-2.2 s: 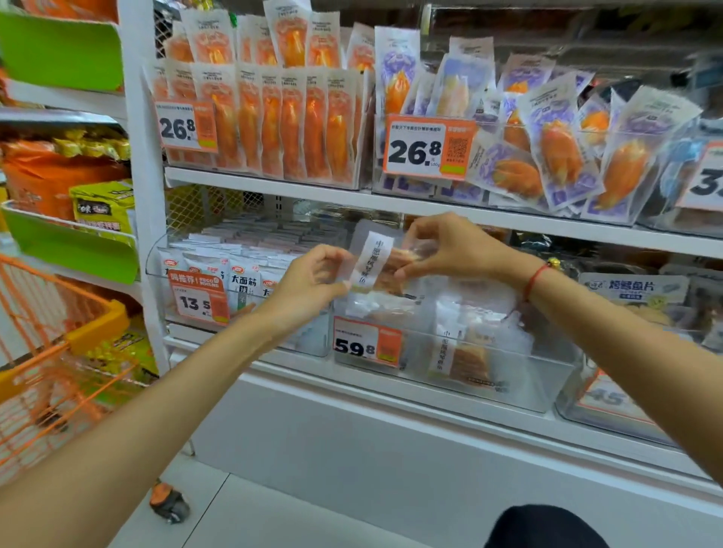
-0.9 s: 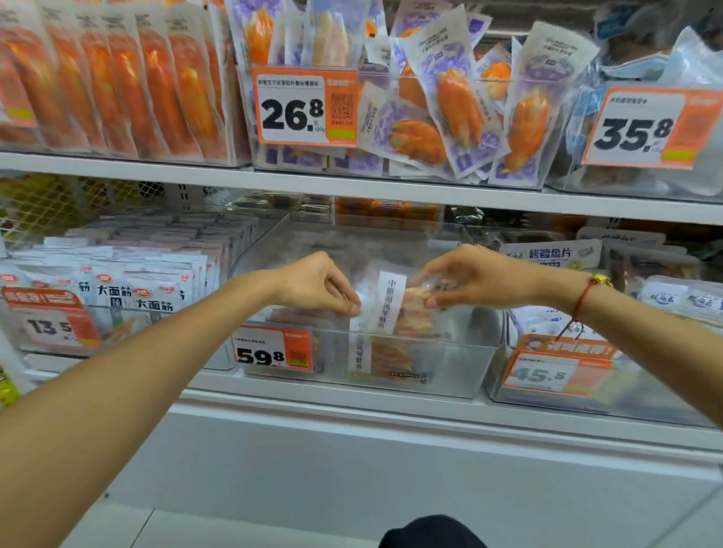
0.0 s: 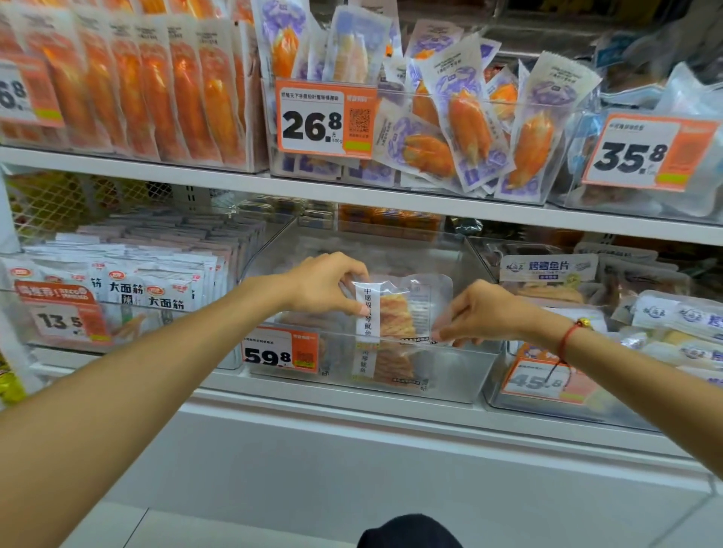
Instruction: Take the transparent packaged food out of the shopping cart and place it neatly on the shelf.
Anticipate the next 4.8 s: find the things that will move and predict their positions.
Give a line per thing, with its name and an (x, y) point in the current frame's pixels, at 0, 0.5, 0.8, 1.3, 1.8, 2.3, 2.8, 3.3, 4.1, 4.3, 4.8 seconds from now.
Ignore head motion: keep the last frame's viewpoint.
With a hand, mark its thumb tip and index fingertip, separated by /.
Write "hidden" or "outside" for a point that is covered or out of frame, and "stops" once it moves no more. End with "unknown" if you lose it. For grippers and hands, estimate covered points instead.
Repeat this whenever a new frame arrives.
transparent snack packet with white label: (398, 312) (392, 321) (394, 325) (396, 339) (396, 342) (395, 346) stops
left hand: (373, 313)/(368, 295) (369, 319)/(364, 300) (371, 318)/(362, 301) (377, 325)/(375, 320) (370, 323)/(369, 334) (367, 314)/(376, 318) (327, 276)/(328, 260) (329, 258)/(325, 241) (366, 261)/(367, 241) (386, 310)/(394, 287) (311, 266)/(310, 262)
right hand: (430, 339)/(432, 338) (421, 353)/(417, 328) (423, 315)/(399, 302) (417, 331)/(399, 328) (416, 342)/(396, 353) (450, 312)/(414, 321) (404, 274)/(398, 284) (397, 257)/(439, 263) (417, 275)/(421, 287) (416, 302)/(420, 329) (374, 275)/(382, 250)

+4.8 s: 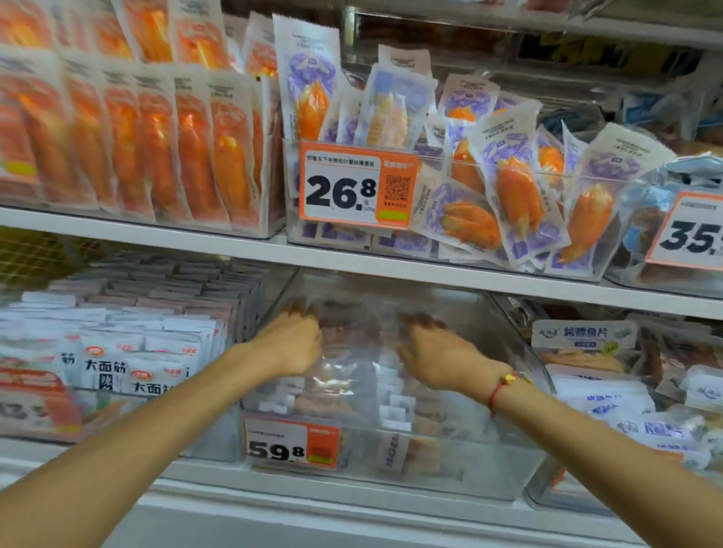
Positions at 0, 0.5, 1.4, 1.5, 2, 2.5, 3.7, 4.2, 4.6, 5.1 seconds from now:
left hand: (323, 331)/(319, 321) (341, 316)/(340, 303) (328, 334)/(330, 329) (327, 335)/(329, 318) (313, 391)/(316, 361) (310, 392)/(317, 392) (407, 335)/(406, 319) (405, 394)/(405, 362) unknown
right hand: (395, 342)/(400, 310) (339, 317)/(331, 302) (346, 341)/(334, 328) (350, 338)/(339, 331) (349, 400)/(343, 366) (363, 394)/(337, 398) (417, 339)/(408, 327) (435, 392)/(438, 367) (443, 400)/(452, 372) (443, 333)/(448, 329)

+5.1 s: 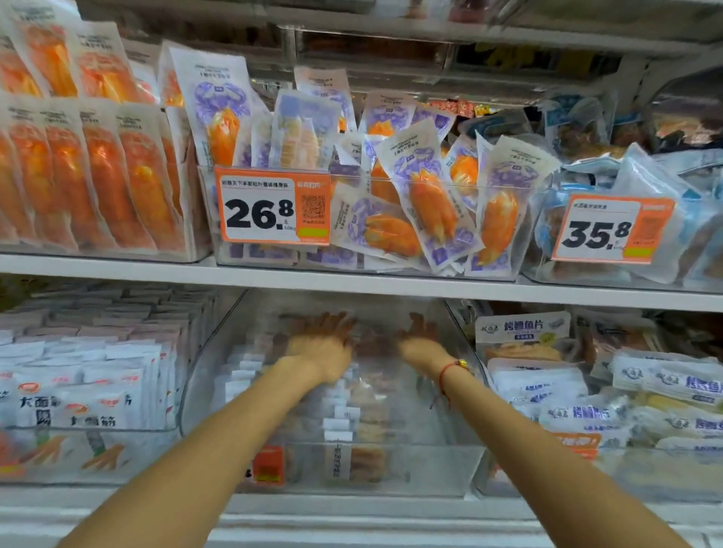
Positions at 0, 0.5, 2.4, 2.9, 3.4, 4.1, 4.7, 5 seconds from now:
left hand: (351, 337)/(353, 315) (324, 338)/(325, 320) (112, 412)/(140, 327) (108, 406)/(147, 326) (109, 405)/(146, 325) (92, 399)/(80, 311) outside outside
right hand: (395, 336)/(403, 330) (372, 333)/(379, 307) (183, 308)/(154, 311) (199, 321)/(175, 341) (196, 294)/(209, 300) (129, 327)/(146, 329) (97, 335)/(114, 320) (96, 401)/(89, 339)

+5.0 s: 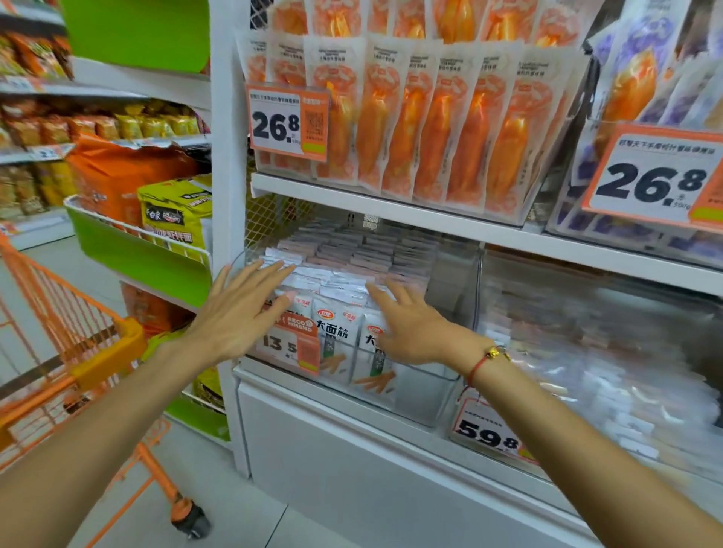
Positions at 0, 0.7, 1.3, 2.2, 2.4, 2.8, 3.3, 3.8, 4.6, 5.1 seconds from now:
left hand: (293, 296)/(295, 260) (313, 297)/(316, 256) (319, 248)/(322, 233) (340, 244)/(349, 241) (346, 236)/(357, 227) (342, 237)/(356, 227) (292, 263)/(310, 249) (236, 276)/(251, 260) (323, 307)/(348, 283) (337, 311)/(359, 265)
right hand: (376, 334)/(367, 278) (333, 305)/(346, 268) (349, 258)/(360, 241) (365, 251)/(377, 245) (361, 247)/(366, 237) (365, 248)/(373, 238) (390, 278)/(399, 276) (383, 344)/(414, 343) (370, 333)/(375, 274) (363, 335)/(390, 266)

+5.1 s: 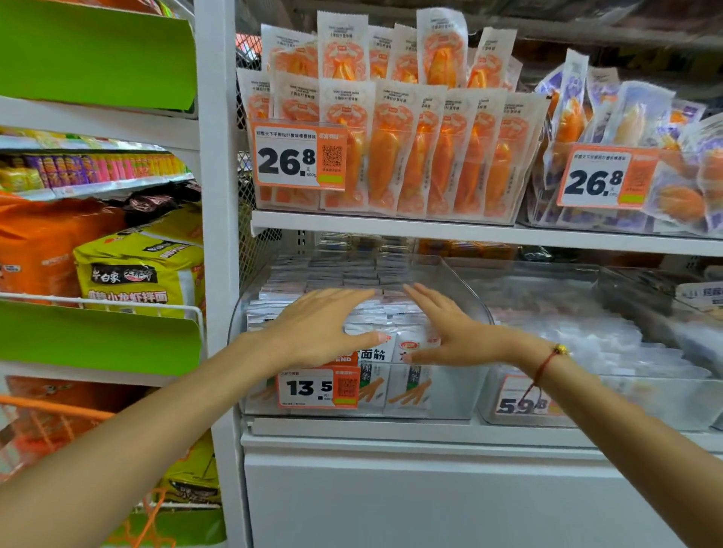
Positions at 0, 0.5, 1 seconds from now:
left hand: (385, 330)/(381, 285) (330, 300)/(346, 279) (334, 298)/(350, 272)
right hand: (402, 350)/(402, 281) (428, 332)/(402, 289) (406, 324)/(404, 282)

